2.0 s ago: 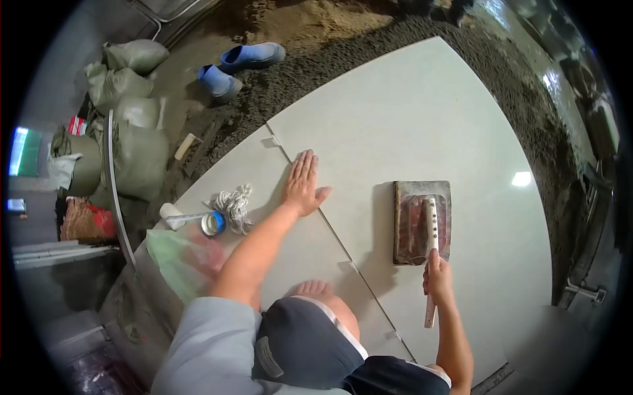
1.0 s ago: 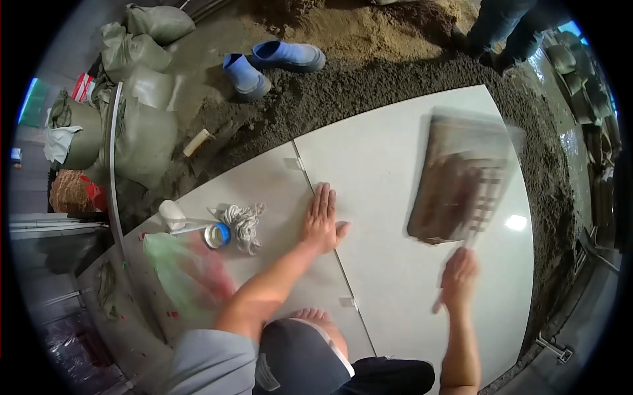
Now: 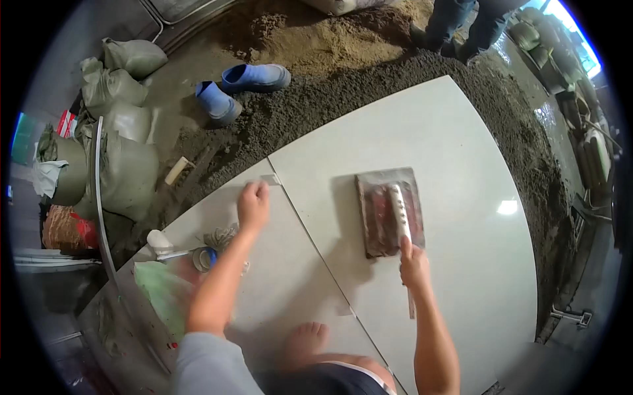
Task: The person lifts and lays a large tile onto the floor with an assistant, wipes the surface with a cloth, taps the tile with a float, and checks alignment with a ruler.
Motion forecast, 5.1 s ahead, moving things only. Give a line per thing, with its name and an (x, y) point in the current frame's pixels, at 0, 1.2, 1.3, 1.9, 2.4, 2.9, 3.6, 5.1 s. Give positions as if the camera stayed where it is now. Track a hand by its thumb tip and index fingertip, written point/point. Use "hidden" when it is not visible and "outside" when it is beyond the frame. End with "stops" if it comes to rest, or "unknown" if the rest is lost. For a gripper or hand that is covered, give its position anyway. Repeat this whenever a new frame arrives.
tile tapping float with white handle: (392, 213) (443, 282) (442, 282) (600, 295) (546, 165) (516, 116) (430, 169) (374, 216)
left hand: (265, 186)/(263, 191) (268, 143)/(257, 150) (273, 141)/(262, 145) (365, 187)/(351, 157) (368, 190)/(350, 159) (367, 191)/(350, 159) (367, 186)/(352, 159) (329, 255)/(307, 211)
right hand: (405, 238)/(402, 260) (447, 307)/(432, 324) (445, 308)/(430, 324) (580, 317)/(564, 315) (559, 207)/(541, 220) (535, 154)/(521, 174) (445, 181)/(438, 207) (386, 240)/(393, 256)

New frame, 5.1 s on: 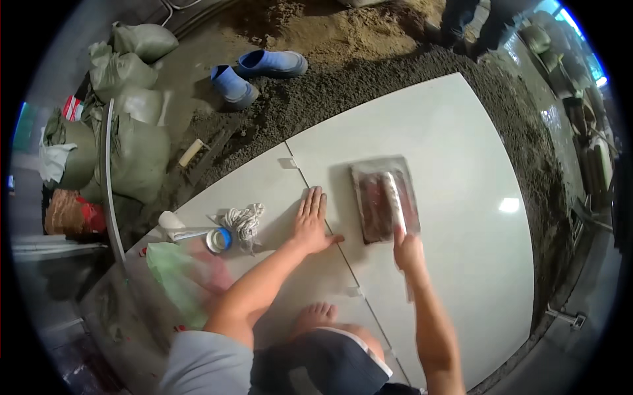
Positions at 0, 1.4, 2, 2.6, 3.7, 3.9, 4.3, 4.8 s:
tile tapping float with white handle: (386, 201) (486, 314) (506, 345) (524, 353) (472, 377) (506, 391) (490, 370) (518, 333)
left hand: (341, 238)/(321, 195) (325, 225)/(312, 183) (306, 201)/(299, 163) (347, 144)/(346, 121) (475, 281)/(487, 262) (477, 285)/(490, 267) (471, 287)/(487, 270) (472, 297)/(490, 278)
right hand: (397, 225)/(403, 241) (468, 356)/(450, 360) (469, 375)/(453, 374) (490, 387)/(471, 382) (463, 386)/(449, 387) outside (483, 380)/(469, 381) (517, 341)/(504, 345)

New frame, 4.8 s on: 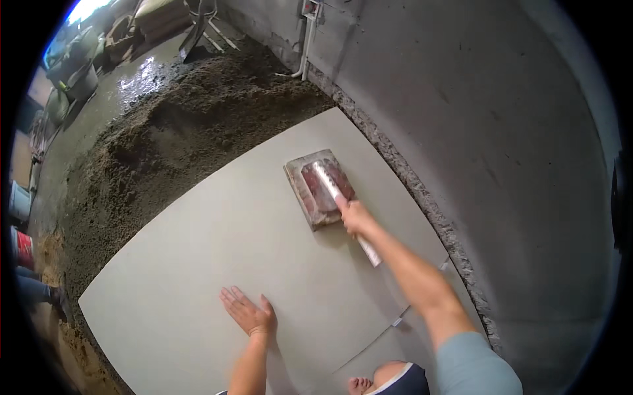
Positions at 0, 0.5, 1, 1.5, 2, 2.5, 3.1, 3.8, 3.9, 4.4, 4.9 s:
tile tapping float with white handle: (321, 190) (238, 231) (234, 240) (331, 174) (401, 241) (414, 263) (400, 263) (354, 194) (362, 187) (418, 253) (395, 266)
left hand: (261, 298)/(232, 287) (264, 296)/(239, 287) (260, 295)/(238, 285) (256, 294)/(230, 285) (252, 288)/(225, 280) (249, 286)/(220, 279) (250, 284)/(225, 276) (264, 304)/(238, 294) (260, 303)/(236, 294) (257, 295)/(230, 286) (255, 291)/(229, 284)
right hand: (334, 191)/(341, 212) (252, 238)/(268, 251) (250, 248)/(271, 261) (348, 194)/(350, 211) (409, 258)/(406, 276) (424, 278)/(417, 294) (405, 284)/(397, 301) (361, 203)/(366, 226) (377, 188)/(380, 216) (434, 269)/(427, 293) (405, 285)/(399, 303)

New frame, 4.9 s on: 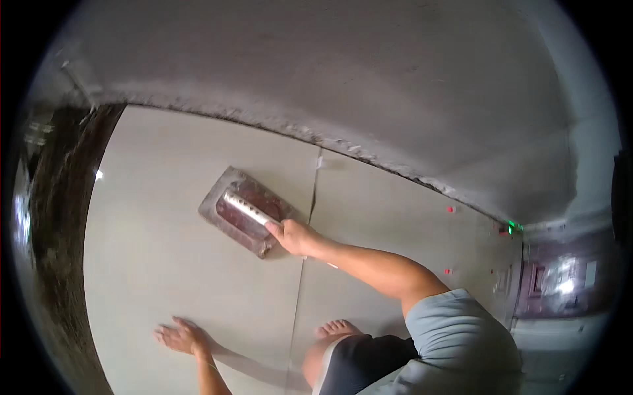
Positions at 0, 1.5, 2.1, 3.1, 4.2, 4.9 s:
tile tapping float with white handle: (247, 211) outside outside outside outside (219, 375)
left hand: (175, 316)/(157, 326) outside outside outside outside outside
right hand: (268, 223)/(285, 240) (191, 353)/(208, 345) outside outside outside/(218, 390) (234, 343)/(243, 335)

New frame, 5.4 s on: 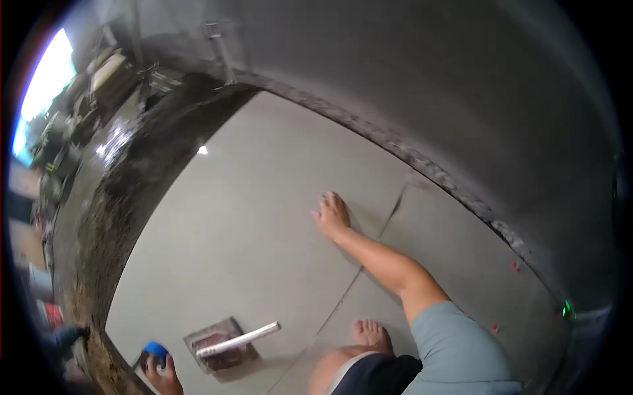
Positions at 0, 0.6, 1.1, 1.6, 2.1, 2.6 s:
steel ruler on round blue base: (151, 356) (255, 157) (260, 110) (262, 98) (263, 98) (293, 118)
left hand: (166, 357)/(153, 352) (271, 164)/(257, 166) (272, 117)/(259, 111) (272, 102)/(258, 97) (273, 102)/(259, 98) (297, 128)/(295, 122)
right hand: (313, 211)/(322, 194) (318, 173)/(336, 158) (320, 173)/(337, 160) (322, 175)/(337, 160) (322, 174)/(339, 159) (316, 164)/(332, 152)

